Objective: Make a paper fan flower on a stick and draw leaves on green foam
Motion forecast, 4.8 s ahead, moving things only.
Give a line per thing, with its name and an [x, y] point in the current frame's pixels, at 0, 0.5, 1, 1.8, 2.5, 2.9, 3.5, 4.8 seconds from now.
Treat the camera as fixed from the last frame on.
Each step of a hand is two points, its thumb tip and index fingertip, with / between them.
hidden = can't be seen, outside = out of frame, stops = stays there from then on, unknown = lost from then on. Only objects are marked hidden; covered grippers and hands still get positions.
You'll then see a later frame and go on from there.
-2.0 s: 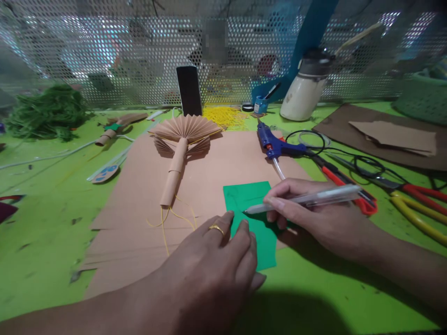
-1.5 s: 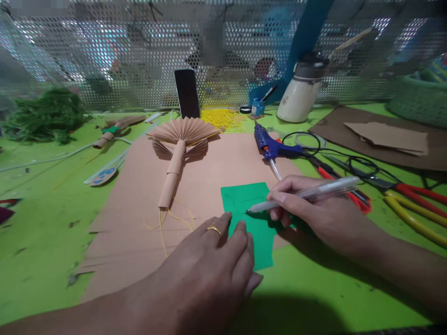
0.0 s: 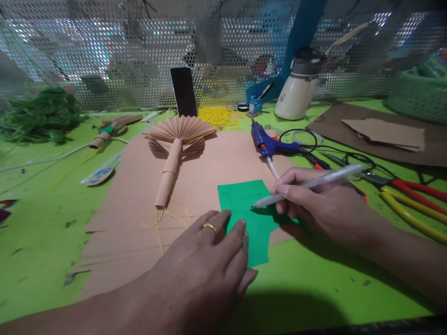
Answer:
silver pen: [307, 187] [298, 194] [288, 197] [283, 193] [283, 193] [282, 196] [279, 193] [283, 191]
left hand: [257, 270]/[247, 251] [256, 269]/[249, 248] [257, 272]/[245, 253] [252, 274]/[242, 264] [251, 269]/[241, 265] [254, 261]/[246, 248] [250, 259]/[243, 250] [250, 260]/[244, 245]
right hand: [274, 190]/[279, 202] [265, 195]/[270, 210] [255, 198]/[259, 211] [253, 195]/[256, 209] [252, 193]/[253, 203] [254, 198]/[256, 210] [251, 196]/[250, 205] [254, 193]/[253, 205]

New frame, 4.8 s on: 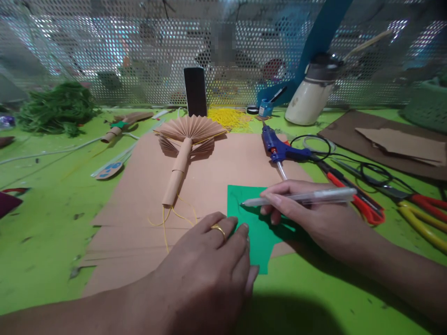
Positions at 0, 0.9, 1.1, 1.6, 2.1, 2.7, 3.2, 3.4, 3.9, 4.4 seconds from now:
silver pen: [298, 198] [307, 202] [304, 199] [296, 204] [297, 204] [295, 202] [299, 203] [301, 200] [306, 201] [308, 203]
right hand: [266, 198]/[265, 210] [272, 204]/[273, 217] [270, 199]/[270, 212] [265, 204]/[263, 217] [265, 202]/[264, 217] [264, 202]/[263, 214] [267, 202]/[268, 217] [267, 198]/[269, 214] [272, 201]/[277, 217] [275, 204]/[277, 219]

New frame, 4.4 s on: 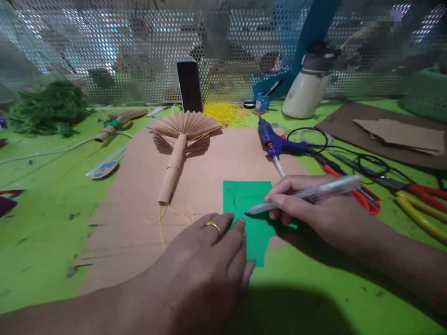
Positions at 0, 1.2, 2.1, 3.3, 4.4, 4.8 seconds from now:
silver pen: [302, 196] [307, 196] [324, 180] [279, 191] [277, 191] [285, 190]
left hand: [248, 258]/[253, 247] [252, 262]/[252, 242] [260, 262]/[251, 244] [255, 270]/[245, 248] [256, 265]/[247, 245] [258, 265]/[246, 246]
right hand: [269, 198]/[272, 213] [272, 194]/[272, 208] [283, 181]/[281, 197] [252, 189]/[250, 198] [253, 190]/[247, 195] [258, 187]/[258, 202]

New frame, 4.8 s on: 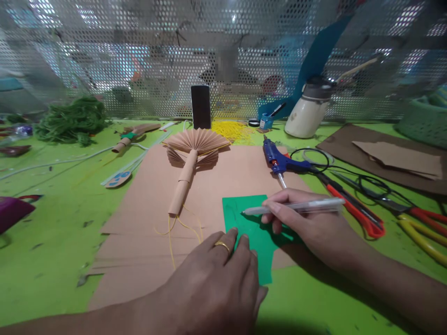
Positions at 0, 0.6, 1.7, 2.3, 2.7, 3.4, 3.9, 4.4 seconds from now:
right hand: [267, 204]/[267, 218] [266, 206]/[267, 222] [271, 202]/[270, 217] [270, 202]/[268, 217] [262, 205]/[257, 210] [265, 202]/[262, 216] [271, 202]/[270, 216] [272, 203]/[269, 215]

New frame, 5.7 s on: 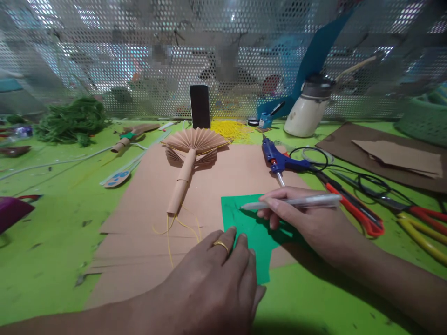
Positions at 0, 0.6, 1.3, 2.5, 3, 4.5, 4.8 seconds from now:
silver pen: [291, 203] [286, 205] [291, 204] [297, 205] stops
left hand: [266, 282]/[253, 261] [265, 283]/[252, 261] [263, 295]/[251, 269] [268, 284]/[254, 265] [267, 284]/[255, 259] [268, 279]/[254, 262] [265, 288]/[254, 262]

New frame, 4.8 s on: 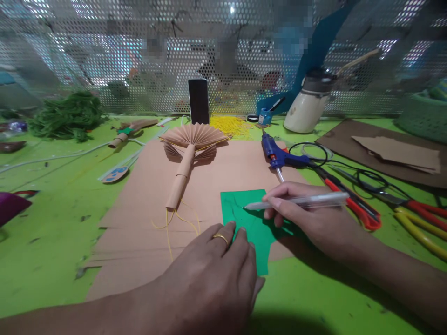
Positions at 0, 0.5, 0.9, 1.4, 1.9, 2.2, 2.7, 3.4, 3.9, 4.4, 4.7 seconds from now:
silver pen: [296, 202] [295, 202] [299, 200] [298, 203] [304, 199] [300, 202] [302, 204] [303, 206] [297, 206] [313, 201] [297, 206]
right hand: [268, 200]/[269, 213] [268, 199]/[267, 211] [272, 198]/[271, 210] [270, 199]/[271, 213] [275, 197]/[277, 212] [273, 199]/[274, 214] [271, 201]/[273, 217] [273, 204]/[277, 220] [269, 203]/[267, 215] [280, 199]/[280, 214] [268, 203]/[267, 216]

